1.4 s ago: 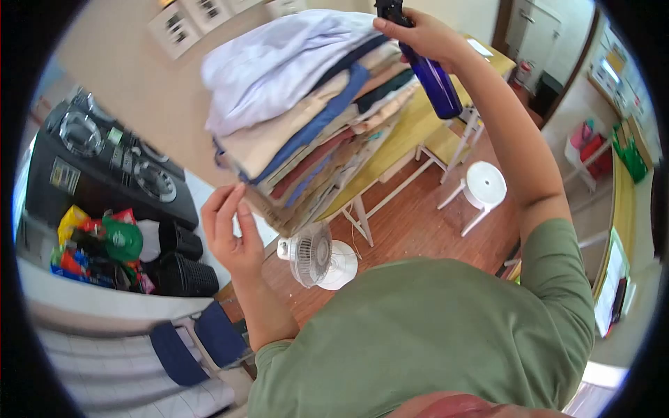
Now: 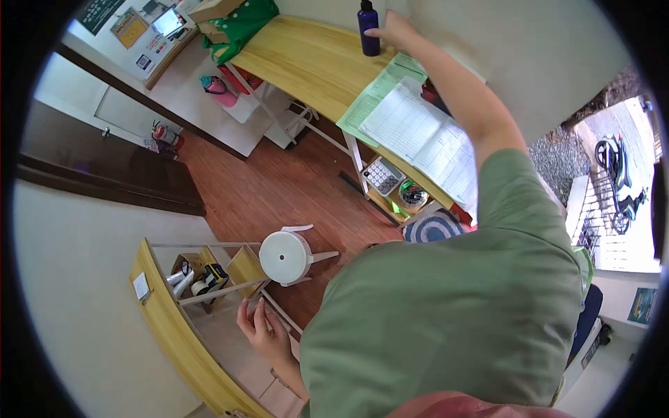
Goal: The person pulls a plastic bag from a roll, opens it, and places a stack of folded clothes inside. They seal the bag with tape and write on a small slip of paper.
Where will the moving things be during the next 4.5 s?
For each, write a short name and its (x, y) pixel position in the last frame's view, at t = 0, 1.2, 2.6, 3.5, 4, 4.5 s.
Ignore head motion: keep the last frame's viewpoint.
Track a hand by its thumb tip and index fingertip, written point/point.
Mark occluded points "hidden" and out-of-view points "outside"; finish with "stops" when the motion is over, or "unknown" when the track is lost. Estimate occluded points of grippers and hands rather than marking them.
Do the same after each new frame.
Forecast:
white roll of plastic bags: hidden (414, 68) (405, 254) (434, 65) (491, 135) (491, 135)
translucent plastic bag: hidden hidden (259, 357) (296, 417) (421, 396) outside
left hand: (266, 313)/(261, 301) (272, 269)/(256, 251) unknown
right hand: (366, 33)/(386, 19) (408, 76)/(408, 45) (413, 269)/(378, 254) (436, 66)/(432, 52) (407, 396)/(397, 394) outside

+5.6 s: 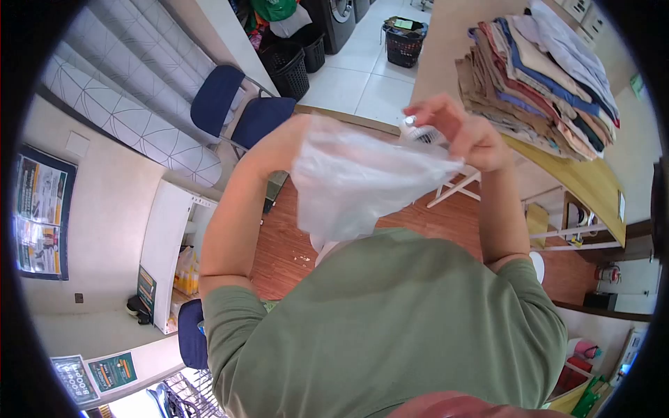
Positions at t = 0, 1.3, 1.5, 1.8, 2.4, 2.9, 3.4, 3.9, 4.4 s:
translucent plastic bag: (361, 178) (272, 101) (277, 96) (284, 90) (290, 86) (306, 87) (306, 81) (299, 77) (287, 78)
left hand: (331, 133)/(329, 131) (268, 73)/(267, 61) (277, 65)/(275, 54) (279, 67)/(279, 61) (296, 64)/(298, 55) (296, 64)/(296, 66) (297, 63)/(295, 67) (295, 56)/(295, 60) (286, 50)/(279, 58)
right hand: (460, 160)/(451, 161) (290, 77)/(297, 74) (295, 71)/(302, 72) (304, 68)/(312, 72) (311, 63)/(309, 57) (319, 56)/(316, 47) (314, 46)/(316, 44) (310, 43)/(314, 42) (286, 62)/(296, 62)

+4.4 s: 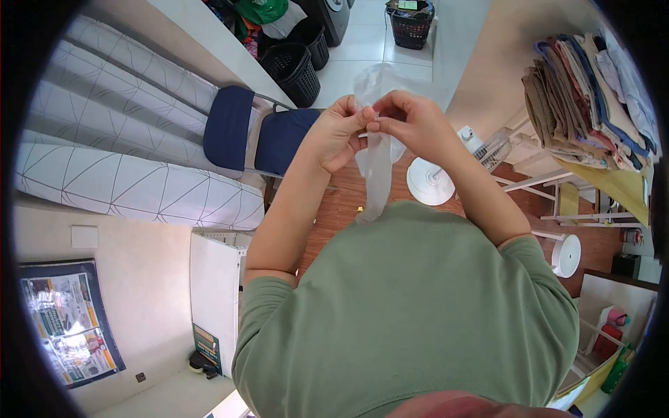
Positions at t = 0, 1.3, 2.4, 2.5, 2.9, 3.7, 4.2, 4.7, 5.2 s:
translucent plastic bag: (378, 146) (439, 113) (527, 146) (507, 109) (491, 63) (466, 65) (474, 64) (492, 90) (494, 72)
left hand: (368, 101)/(356, 112) (314, 108)/(337, 100) (466, 24)/(483, 50) outside/(482, 8) outside/(489, 24) (429, 3)/(444, 8) (433, 4)/(442, 16) (498, 61)/(524, 59) (515, 39)/(530, 40)
right hand: (373, 121)/(380, 115) (545, 94)/(520, 101) (551, 175)/(539, 164) (546, 167)/(535, 155) (517, 141)/(516, 136) (497, 161)/(510, 170) (484, 181)/(496, 185) (502, 151)/(501, 150) (501, 116)/(546, 91)

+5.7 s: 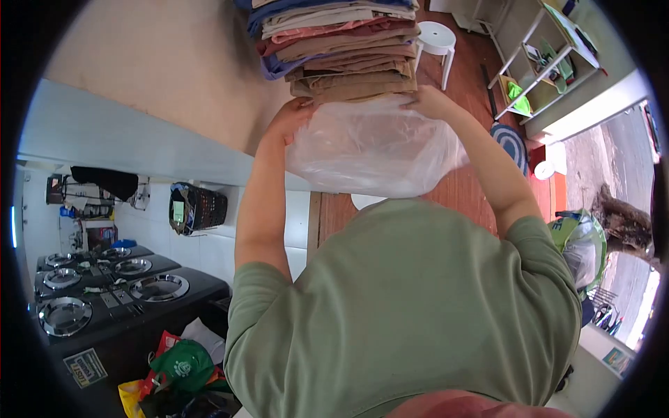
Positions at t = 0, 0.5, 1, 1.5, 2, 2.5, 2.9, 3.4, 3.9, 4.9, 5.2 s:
translucent plastic bag: (371, 146) (370, 135) (360, 132) (409, 65) (424, 59) (367, 25) outside outside (407, 31) outside outside
left hand: (316, 104)/(317, 103) (304, 96)/(306, 89) (255, 98)/(253, 90) (256, 77)/(251, 70) (270, 63)/(264, 48) outside outside outside outside outside outside
right hand: (403, 107)/(400, 97) (411, 90)/(405, 82) (418, 62)/(420, 70) (407, 27)/(413, 27) (439, 47)/(436, 48) outside outside outside outside outside outside

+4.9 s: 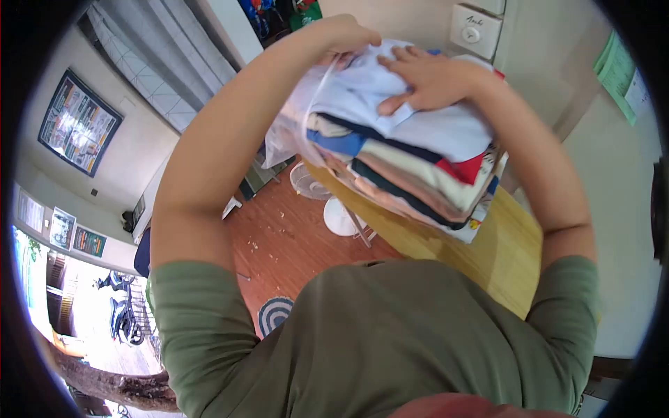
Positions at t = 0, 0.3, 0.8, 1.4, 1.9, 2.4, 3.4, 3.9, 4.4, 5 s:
translucent plastic bag: (303, 110) (327, 53) (279, 120) (312, 81) (323, 64) (319, 61) (339, 64) (360, 73) (363, 125) (386, 130)
stack of folded clothes: (408, 141) (408, 141) (408, 141) (410, 136) (401, 149) (400, 152) (409, 145) (402, 160) (388, 156) (397, 155)
left hand: (374, 50)/(364, 56) (421, 57)/(416, 51) (364, 116)/(347, 92) (322, 145)/(316, 137) (286, 113)/(291, 117) (330, 109)/(310, 120) (312, 151)/(305, 148) (314, 190)/(309, 185) (297, 215)/(299, 210) (334, 196)/(325, 183)
right hand: (386, 116)/(388, 61) (380, 119)/(388, 65) (413, 83)/(408, 64) (483, 197)/(482, 182) (370, 50)/(363, 45) (352, 88)/(343, 74) (464, 131)/(463, 122) (478, 157)/(476, 146) (487, 185)/(471, 165) (468, 171)/(465, 164)

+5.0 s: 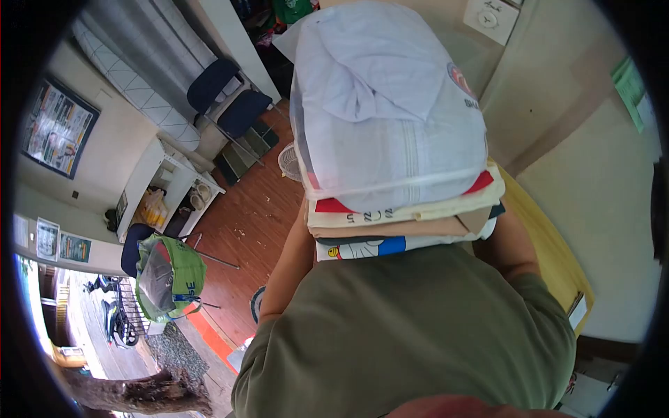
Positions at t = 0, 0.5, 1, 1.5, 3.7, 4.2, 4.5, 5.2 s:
translucent plastic bag: (387, 110) (386, 116) (388, 130) (399, 159) (385, 397) (421, 393) (434, 388) (420, 368)
stack of folded clothes: (395, 136) (394, 141) (390, 135) (399, 159) (400, 400) (417, 394) (438, 385) (422, 366)
left hand: (332, 181)/(322, 166) (287, 193)/(280, 167) (291, 227)/(279, 218) (328, 253)/(329, 242) (373, 316)/(390, 320) (401, 349)/(417, 336) (450, 336)/(458, 329) (422, 379)/(421, 367)
right hand: (470, 153)/(466, 146) (511, 165)/(510, 144) (497, 184)/(503, 168) (469, 263)/(470, 255) outside outside outside (431, 376)/(432, 374)

